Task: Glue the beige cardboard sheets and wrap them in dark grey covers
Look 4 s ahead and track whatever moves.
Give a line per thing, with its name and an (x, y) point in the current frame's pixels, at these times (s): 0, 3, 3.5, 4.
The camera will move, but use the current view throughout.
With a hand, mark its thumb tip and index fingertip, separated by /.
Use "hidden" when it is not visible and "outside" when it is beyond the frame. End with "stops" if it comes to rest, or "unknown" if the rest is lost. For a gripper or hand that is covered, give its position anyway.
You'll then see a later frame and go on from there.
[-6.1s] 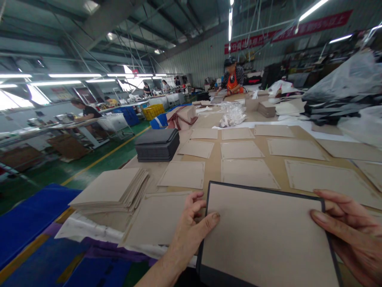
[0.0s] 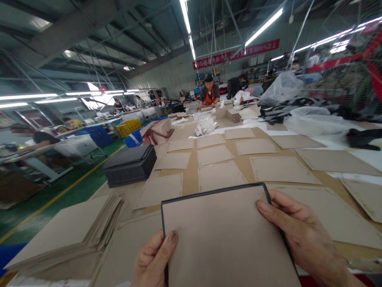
beige cardboard sheet with dark grey backing: (222, 241) (70, 232) stops
beige cardboard sheet: (128, 250) (143, 247) (154, 241) (172, 232)
left hand: (177, 235)/(177, 228) (136, 283)/(147, 259) unknown

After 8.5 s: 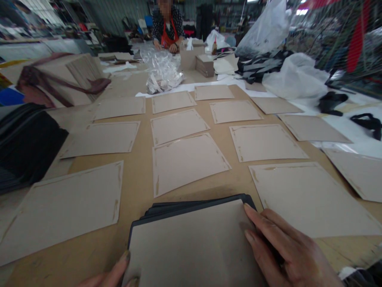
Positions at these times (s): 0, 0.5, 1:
beige cardboard sheet: (192, 251) (192, 261) (199, 286)

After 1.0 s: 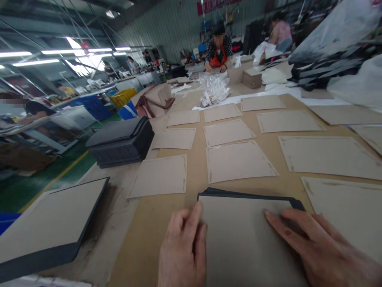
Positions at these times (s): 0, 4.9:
beige cardboard sheet: (160, 176) (16, 156)
left hand: (199, 229)/(203, 208) (100, 221)/(94, 237)

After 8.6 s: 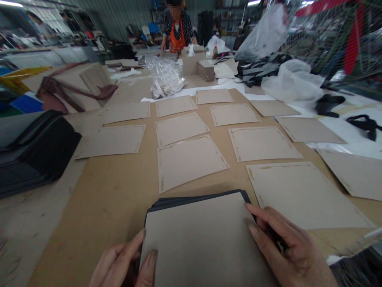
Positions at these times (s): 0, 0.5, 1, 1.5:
beige cardboard sheet: (201, 246) (201, 245) (203, 255) (215, 262)
right hand: (254, 227)/(245, 209) (251, 228)/(244, 210) (249, 232)/(236, 211) (264, 234)/(242, 215)

